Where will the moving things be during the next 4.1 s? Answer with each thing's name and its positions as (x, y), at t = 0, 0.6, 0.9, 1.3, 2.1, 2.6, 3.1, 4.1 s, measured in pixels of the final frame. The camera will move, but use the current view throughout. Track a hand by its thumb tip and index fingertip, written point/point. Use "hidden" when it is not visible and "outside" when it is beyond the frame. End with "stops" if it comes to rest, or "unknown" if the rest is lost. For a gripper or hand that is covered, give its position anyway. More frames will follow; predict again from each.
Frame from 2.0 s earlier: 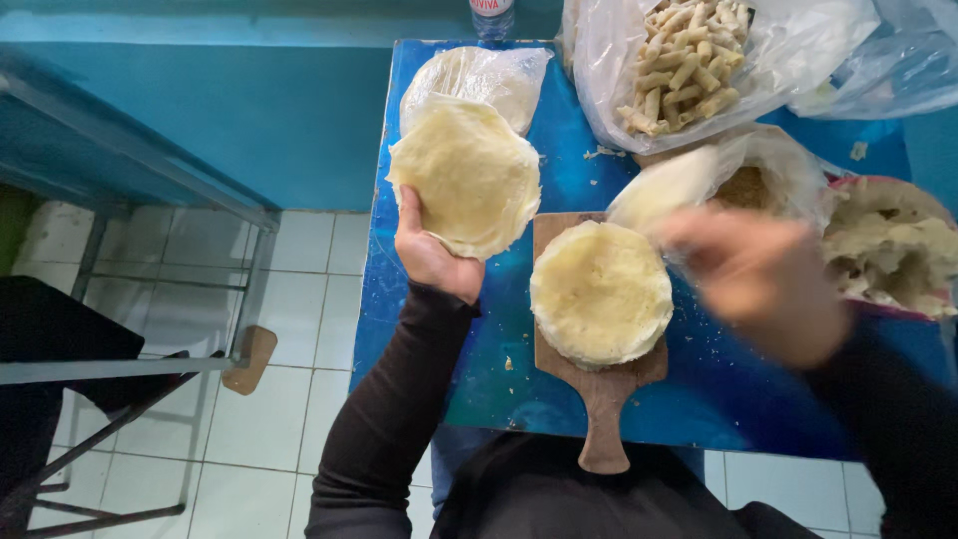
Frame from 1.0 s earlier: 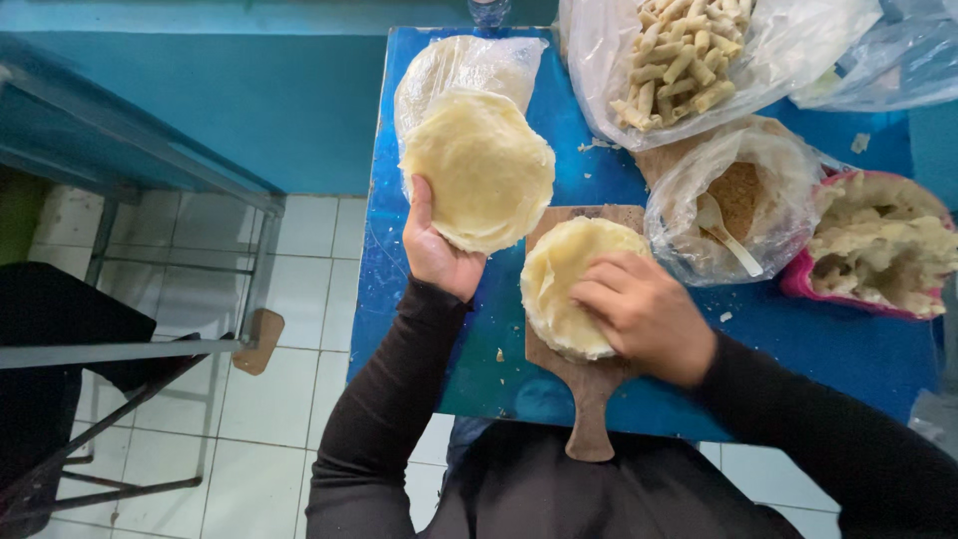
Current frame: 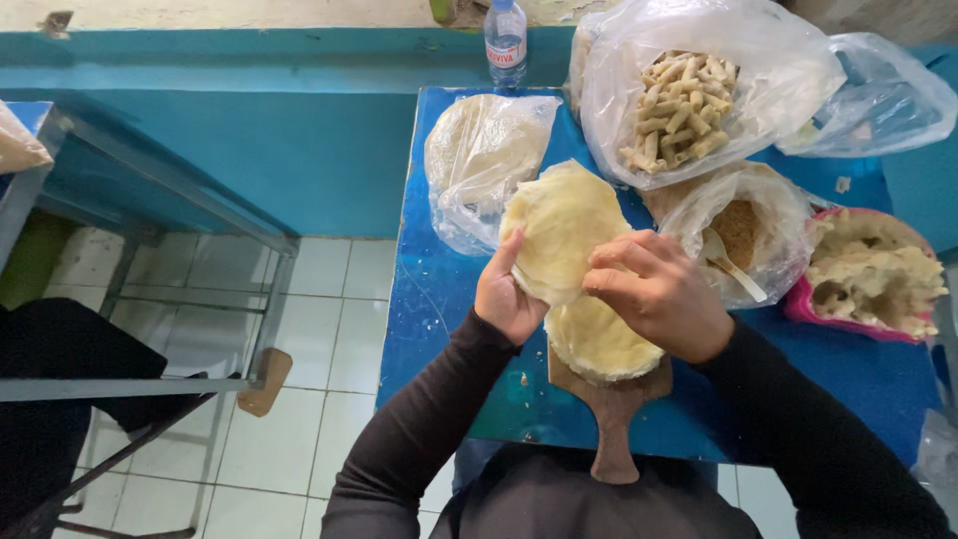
stack of round pastry wrappers: (563, 232) (555, 229) (554, 230) (558, 233) (568, 239) (570, 243) (568, 246) (575, 250)
thin round pastry wrapper: hidden hidden hidden hidden (567, 239) (575, 250) (573, 251) (593, 252)
left hand: (514, 229)/(551, 210) (499, 228)/(536, 206) (495, 225)/(537, 206) unknown
right hand: (595, 294)/(589, 284) (601, 297)/(598, 289) (849, 151)/(842, 144) (845, 89)/(854, 78) (583, 299)/(585, 272) (604, 261)/(596, 264) (570, 299)/(577, 224) (584, 284)/(590, 279)

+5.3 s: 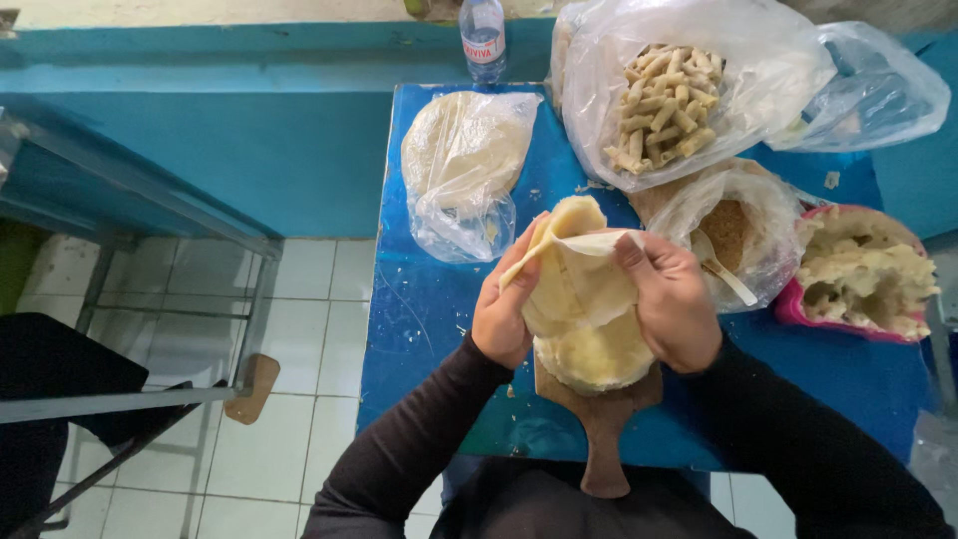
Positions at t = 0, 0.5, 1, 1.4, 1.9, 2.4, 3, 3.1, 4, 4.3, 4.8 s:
stack of round pastry wrappers: (569, 255) (548, 249) (483, 220) (500, 222) (518, 221) (523, 223) (569, 262) (571, 264) (558, 251) (559, 255) (560, 263)
thin round pastry wrapper: (584, 274) (645, 237) (625, 239) (589, 313) (593, 340) stops
thin round pastry wrapper: hidden hidden hidden hidden hidden (523, 223) (572, 262) (571, 264) (558, 256) (559, 259) (561, 278)
left hand: (532, 264)/(547, 222) (507, 240)/(548, 219) (426, 225)/(463, 195) (445, 223)/(486, 195) (449, 218)/(499, 188) (465, 232)/(517, 196) (484, 241)/(556, 225) (510, 250)/(560, 237) (507, 251)/(557, 236) (512, 253)/(557, 231) (532, 259)/(557, 236)
right hand: (619, 243)/(587, 244) (712, 211)/(668, 205) (680, 312)/(636, 282) (587, 381)/(570, 327) (586, 297)/(568, 283) (578, 283)/(582, 255) (613, 231)/(586, 213) (598, 227)/(604, 187) (586, 238)/(595, 232) (592, 235)/(582, 224) (583, 243)/(588, 232)

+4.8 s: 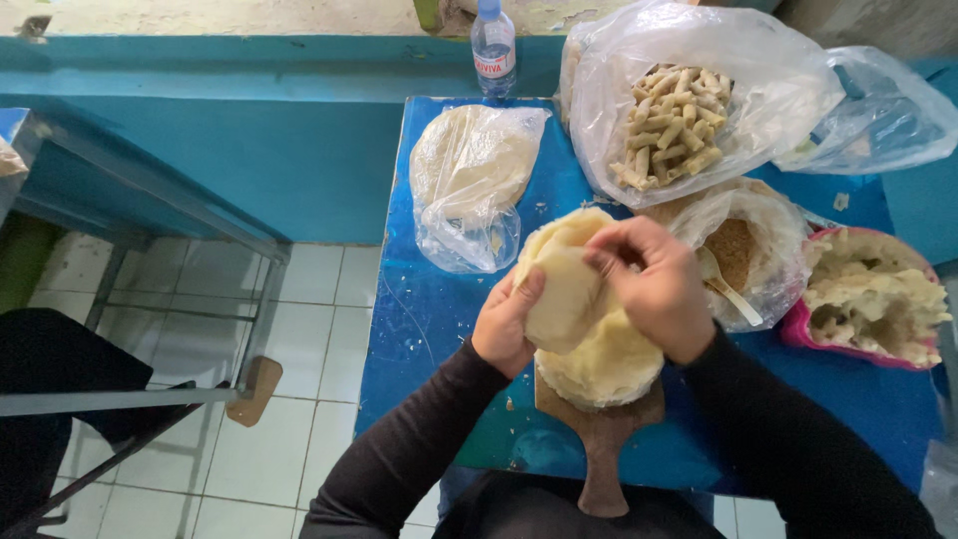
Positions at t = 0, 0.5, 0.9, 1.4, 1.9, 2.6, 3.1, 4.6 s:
stack of round pastry wrappers: (564, 277) (554, 263) (543, 259) (549, 265) (559, 272) (587, 337) (564, 297) (586, 315)
thin round pastry wrapper: (564, 292) (557, 271) (545, 273) (550, 271) (564, 280) (587, 337) (564, 301) (586, 318)
left hand: (536, 272)/(562, 251) (493, 251)/(537, 231) (486, 250)/(527, 230) (499, 255)/(531, 231) (503, 255)/(539, 233) (568, 298)/(590, 287) (525, 260)/(560, 252) (548, 271)/(575, 260)
right hand: (588, 258)/(593, 247) (614, 232)/(605, 218) (588, 262)/(595, 253) (581, 249)/(590, 247) (606, 245)/(616, 244) (582, 271)/(590, 277) (614, 295)/(607, 267) (585, 278)/(583, 263)

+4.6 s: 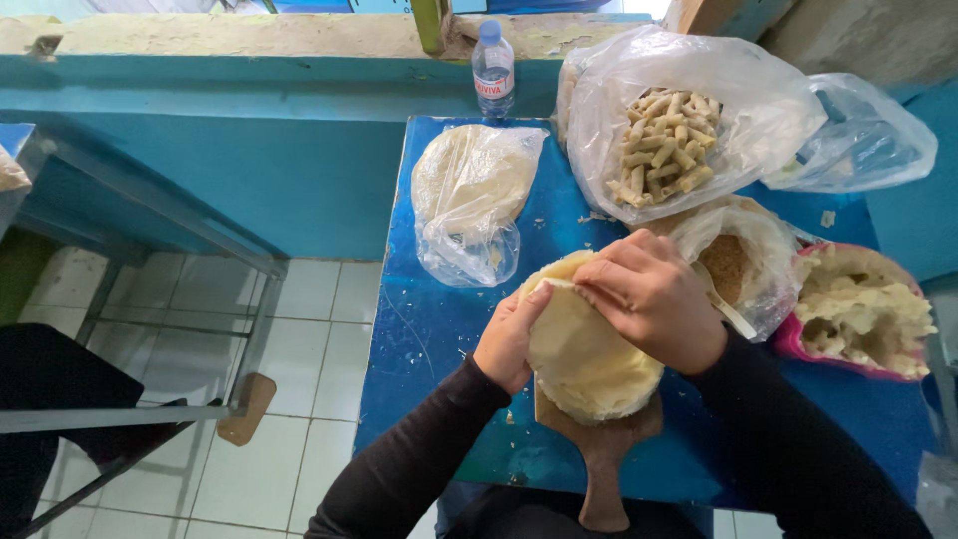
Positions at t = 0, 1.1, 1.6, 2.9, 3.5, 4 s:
stack of round pastry wrappers: (584, 329) (592, 357) (593, 362) (572, 311) (556, 271) (504, 254)
thin round pastry wrapper: (584, 332) (594, 356) (596, 361) (572, 323) (557, 339) (618, 385)
left hand: (546, 286)/(572, 275) (568, 318)/(589, 310) (574, 325)/(593, 315) (555, 295)/(574, 273) (520, 262)/(554, 250) (459, 248)/(487, 228)
right hand: (583, 293)/(580, 278) (599, 313)/(600, 299) (597, 311)/(601, 302) (597, 292)/(588, 258) (602, 337)/(581, 322) (648, 315)/(636, 324)

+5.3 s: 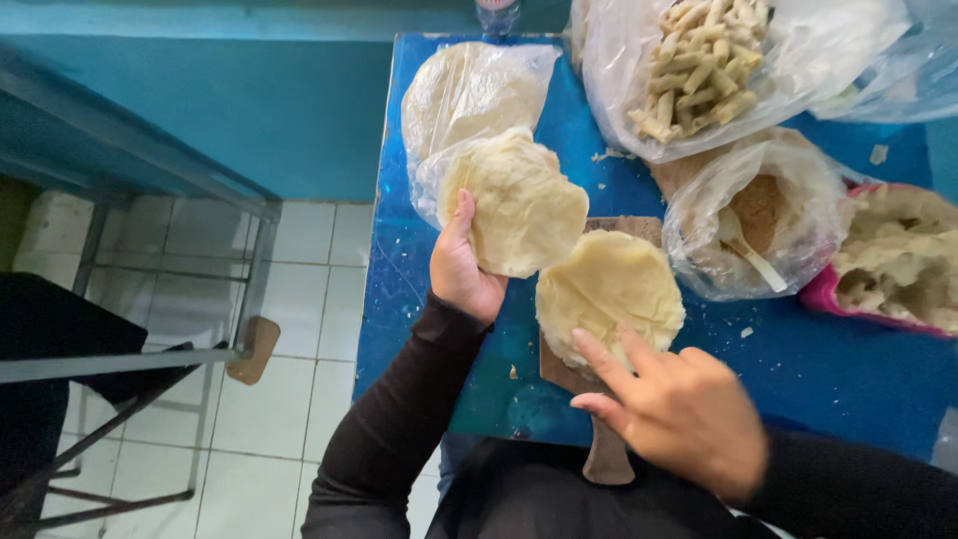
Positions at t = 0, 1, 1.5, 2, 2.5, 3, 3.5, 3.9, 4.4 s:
stack of round pastry wrappers: (515, 204) (553, 208) (554, 208) (574, 228) (590, 239) (493, 238) (496, 214) (495, 213) (561, 205)
thin round pastry wrapper: hidden (556, 209) (560, 208) (589, 218) (704, 203) (859, 160) (611, 309) (607, 326) (607, 326)
left hand: (463, 192)/(496, 166) (496, 205)/(550, 180) (502, 225)/(567, 195) (522, 229)/(583, 207) (506, 208)/(572, 195) (429, 191)/(501, 162) (428, 189)/(487, 159) (425, 192)/(483, 159) (484, 209)/(547, 182)
right hand: (579, 407)/(579, 334) (591, 333)/(593, 314) (580, 260)/(581, 243) (586, 245)/(600, 224) (759, 121)/(758, 142) (846, 135)/(820, 138) (589, 263)/(589, 250) (593, 273)/(604, 238) (592, 287)/(596, 267)

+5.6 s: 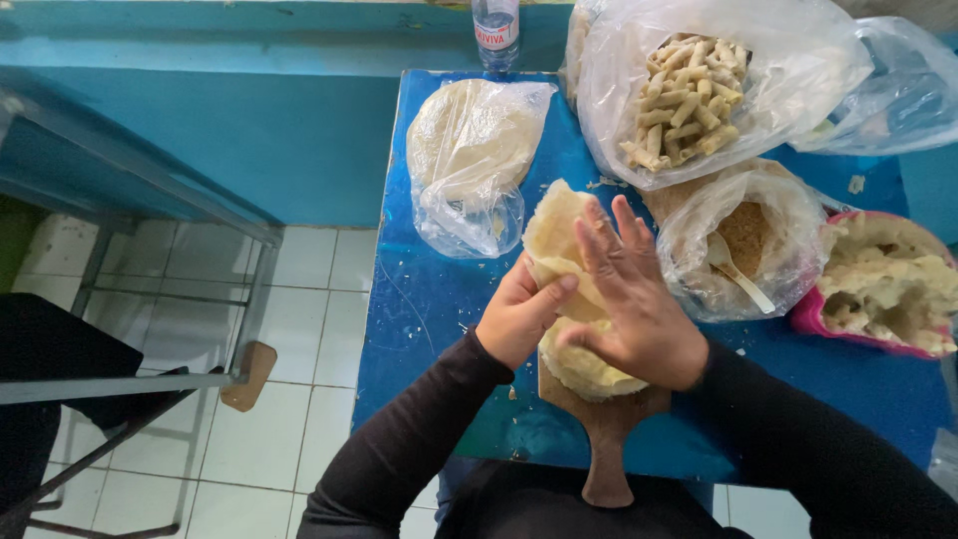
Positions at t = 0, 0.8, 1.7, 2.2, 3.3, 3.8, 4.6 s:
stack of round pastry wrappers: (563, 244) (563, 249) (485, 224) (498, 228) (510, 227) (565, 232) (571, 237)
thin round pastry wrapper: (569, 252) (612, 265) (650, 346) (606, 325) (600, 335) stops
left hand: (565, 282)/(571, 232) (549, 267)/(573, 239) (442, 225)/(474, 197) (461, 225)/(487, 198) (473, 224)/(497, 193) (531, 253)/(565, 223) (572, 284)/(532, 203)
right hand: (561, 333)/(581, 226) (651, 228)/(617, 209) (689, 314)/(651, 309) (596, 307)/(589, 248) (596, 392)/(576, 355) (573, 310)/(576, 280) (590, 293)/(601, 275)

